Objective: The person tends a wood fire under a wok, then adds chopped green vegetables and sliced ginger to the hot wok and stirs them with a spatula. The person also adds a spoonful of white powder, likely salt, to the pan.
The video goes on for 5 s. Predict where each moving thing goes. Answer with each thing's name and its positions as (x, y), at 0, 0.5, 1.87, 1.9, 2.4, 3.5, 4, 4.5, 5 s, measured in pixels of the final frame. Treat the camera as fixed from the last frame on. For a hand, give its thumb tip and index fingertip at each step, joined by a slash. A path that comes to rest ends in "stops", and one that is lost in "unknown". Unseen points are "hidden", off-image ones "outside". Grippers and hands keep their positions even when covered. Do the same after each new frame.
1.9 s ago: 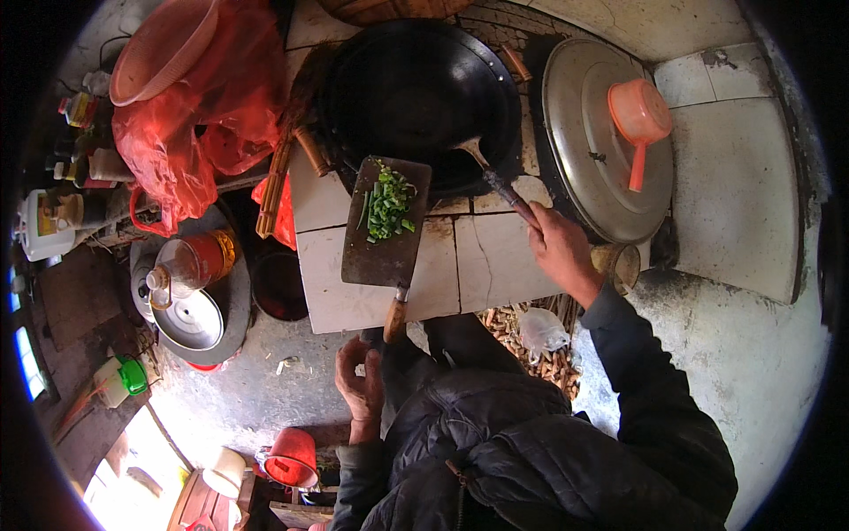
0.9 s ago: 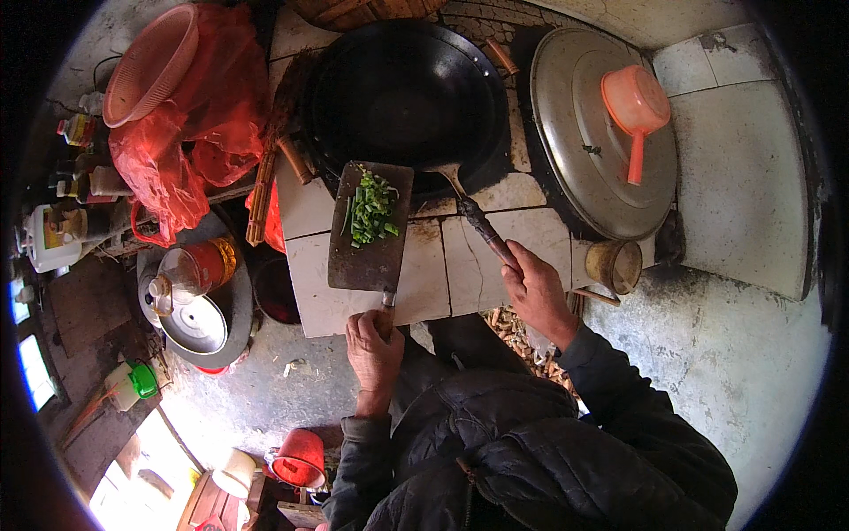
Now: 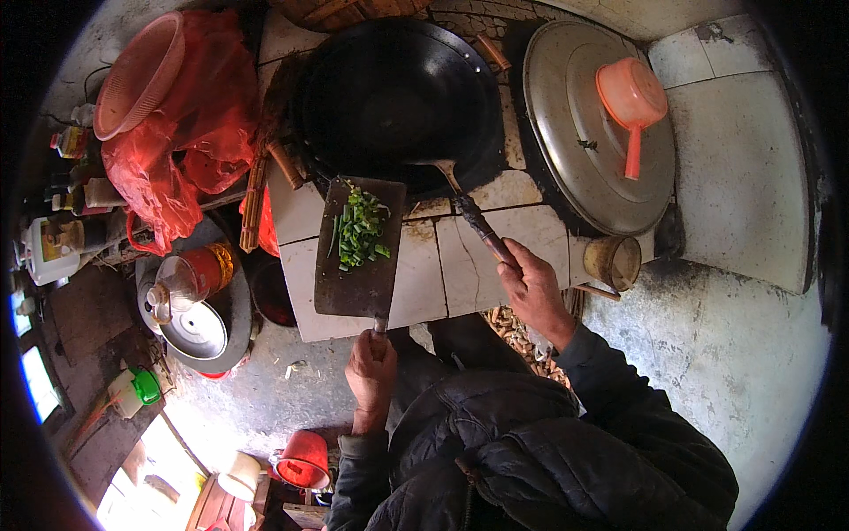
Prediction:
cleaver with wooden handle: (361, 258) (361, 254) (396, 174) (393, 177) (372, 217) (365, 250) (353, 278) stops
metal spatula: (463, 202) (449, 212) (487, 184) (485, 184) (448, 173) (418, 159) (421, 148) (428, 127) (433, 132)
chopped green vegetables: (361, 228) (361, 225) (368, 119) (368, 119) (374, 114) (374, 114) (374, 114) (377, 116) (382, 121)
left hand: (383, 340)/(374, 335) (384, 344)/(370, 333) (403, 266)/(386, 250) (402, 271)/(383, 253) (385, 320)/(367, 300) (385, 358)/(364, 339) (386, 380)/(363, 363) stops
right hand: (501, 268)/(501, 243) (491, 276)/(493, 249) (514, 255)/(521, 228) (513, 254)/(520, 226) (474, 202)/(472, 180) (435, 71)/(416, 64) (466, 191)/(464, 167) (484, 154)/(475, 131) (485, 157)/(477, 134)

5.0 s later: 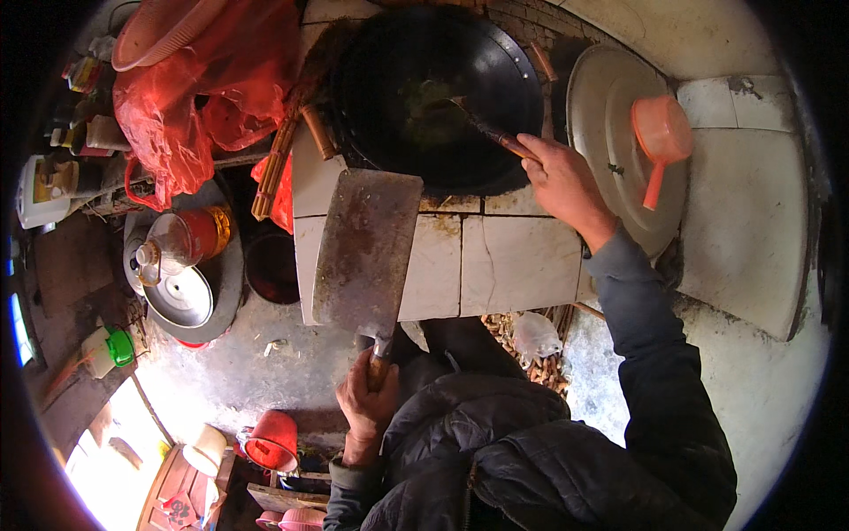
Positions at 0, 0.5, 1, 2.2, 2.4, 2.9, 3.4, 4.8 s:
cleaver with wooden handle: (367, 262) (377, 267) (368, 269) (360, 269) (368, 261) (397, 246) (399, 239) (395, 238)
metal spatula: (483, 127) (459, 114) (478, 133) (491, 225) stops
white spoon: hidden hidden hidden hidden hidden (621, 298) (630, 283) (625, 284)
left hand: (393, 370)/(371, 352) (394, 373)/(375, 353) (390, 371)/(366, 352) (382, 372)/(363, 355) (384, 364)/(364, 345) (397, 356)/(378, 333) (402, 352)/(383, 328) (395, 351)/(376, 326)
right hand: (528, 162)/(523, 138) (492, 144)/(488, 122) (520, 182)/(520, 156) (525, 303)/(535, 292) (567, 330)/(563, 329) (622, 306)/(630, 302) (630, 293)/(634, 294) (627, 293)/(628, 293)

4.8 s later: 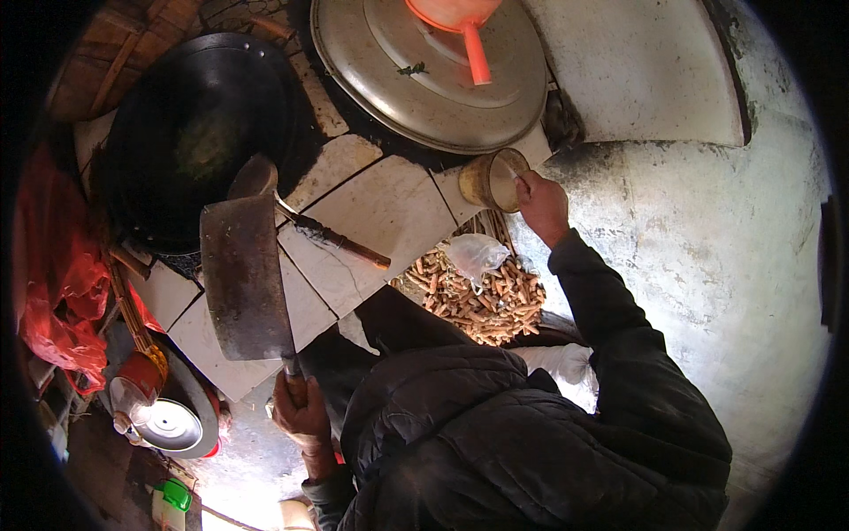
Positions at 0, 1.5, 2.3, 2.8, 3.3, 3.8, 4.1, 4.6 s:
cleaver with wooden handle: (247, 287) (251, 284) (269, 314) (264, 318) (249, 313) (271, 292) (278, 298) (279, 318)
white spoon: (511, 174) (512, 180) (219, 94) (189, 117) (508, 127) (510, 195) (493, 194) hidden
left hand: (310, 381)/(282, 370) (313, 378)/(285, 368) (335, 394)/(309, 388) (329, 396)/(304, 390) (319, 392)/(290, 386) (329, 382)/(302, 373) (341, 381)/(317, 374) (385, 383)/(356, 382)
right hand: (517, 182)/(520, 181) (538, 196)/(530, 201) (242, 91)/(250, 92) (206, 121)/(217, 120) (540, 150)/(529, 161) (533, 196)/(524, 195) (474, 258)/(467, 255) (343, 429)/(328, 416)

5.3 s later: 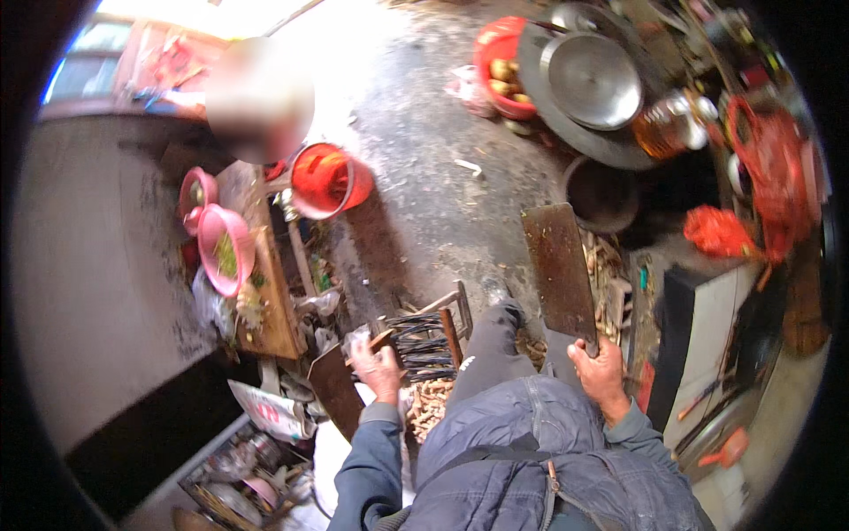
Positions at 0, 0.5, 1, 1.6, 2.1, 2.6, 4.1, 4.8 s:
cleaver with wooden handle: (561, 279) (456, 230) (375, 217) (310, 249) (302, 249) (294, 230) (277, 247) (284, 253)
small wooden chair with woven seat: (402, 353) (377, 354) (379, 387) hidden hidden (351, 317) stops
pink colander of green stalks: (225, 248) (225, 248) (225, 248) (224, 250) (230, 249) (219, 335) (248, 345) (248, 345)
left hand: (384, 348)/(364, 336) (333, 385)/(333, 395) (362, 430)/(353, 440) (254, 276)/(274, 270) (261, 267)/(266, 267) (256, 350)/(257, 344) (266, 269)/(261, 267) (268, 278)/(261, 277)
right hand: (571, 349)/(574, 348) (507, 247)/(520, 245) (417, 220)/(430, 216) (325, 273)/(331, 272) (316, 269)/(320, 267) (311, 241)/(316, 238) (286, 242)/(293, 236) (295, 249)/(303, 243)

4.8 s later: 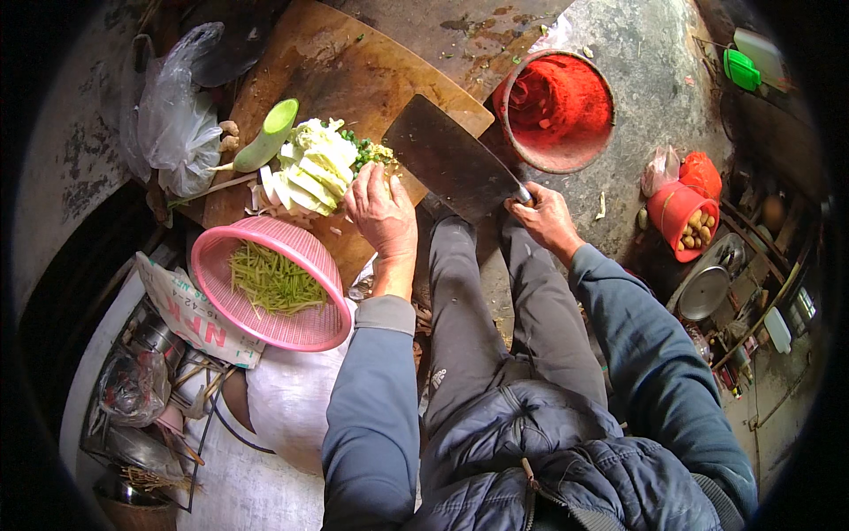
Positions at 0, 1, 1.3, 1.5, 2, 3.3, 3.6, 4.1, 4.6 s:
cleaver with wooden handle: (451, 159) (462, 185) (496, 217) (548, 259) (642, 341) (620, 456) (620, 457) (626, 436) (648, 426)
small bunch of cut ginger: (382, 157) (391, 164) (431, 185) (510, 213) (661, 311) hidden hidden hidden hidden
left hand: (394, 181)/(381, 168) (412, 295)/(403, 282) (412, 273)/(407, 267) (388, 280)/(383, 270) (468, 278)/(464, 265) (635, 289)/(632, 281) (649, 307)/(648, 296) (638, 424)/(638, 414) (630, 441)/(627, 423)
right hand: (507, 203)/(521, 205) (515, 240)/(526, 244) (538, 288)/(543, 292) (563, 330)/(563, 333) (621, 384)/(618, 382) (615, 450)/(610, 450) (612, 451)/(608, 452) (621, 442)/(619, 443) (628, 446)/(625, 440)

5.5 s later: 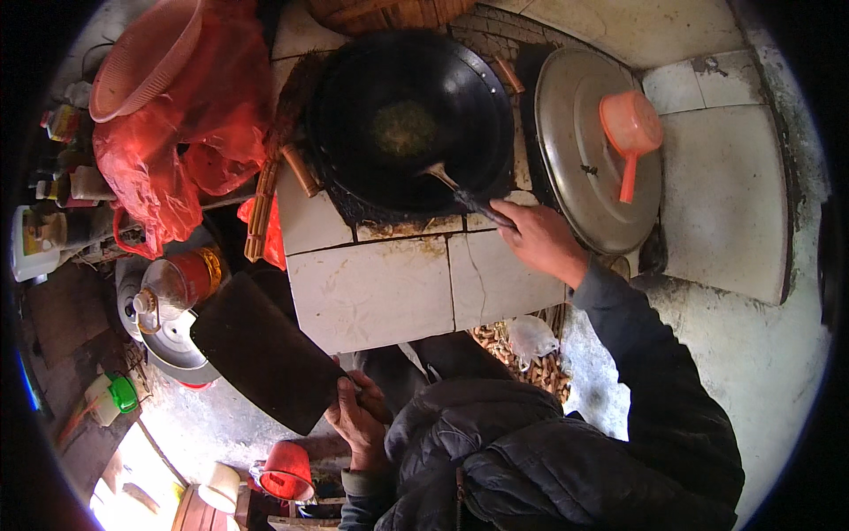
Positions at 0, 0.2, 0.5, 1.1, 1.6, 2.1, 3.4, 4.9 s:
metal spatula: (463, 196) (454, 169) (439, 125) (458, 136) (453, 141) (462, 139) (454, 141) (498, 167)
right hand: (503, 228)/(497, 210) (491, 196)/(485, 176) (458, 148)/(454, 129) (500, 149)/(489, 133) (492, 152)/(482, 133) (497, 158)/(491, 138) (493, 160)/(490, 141) (541, 193)/(538, 177)

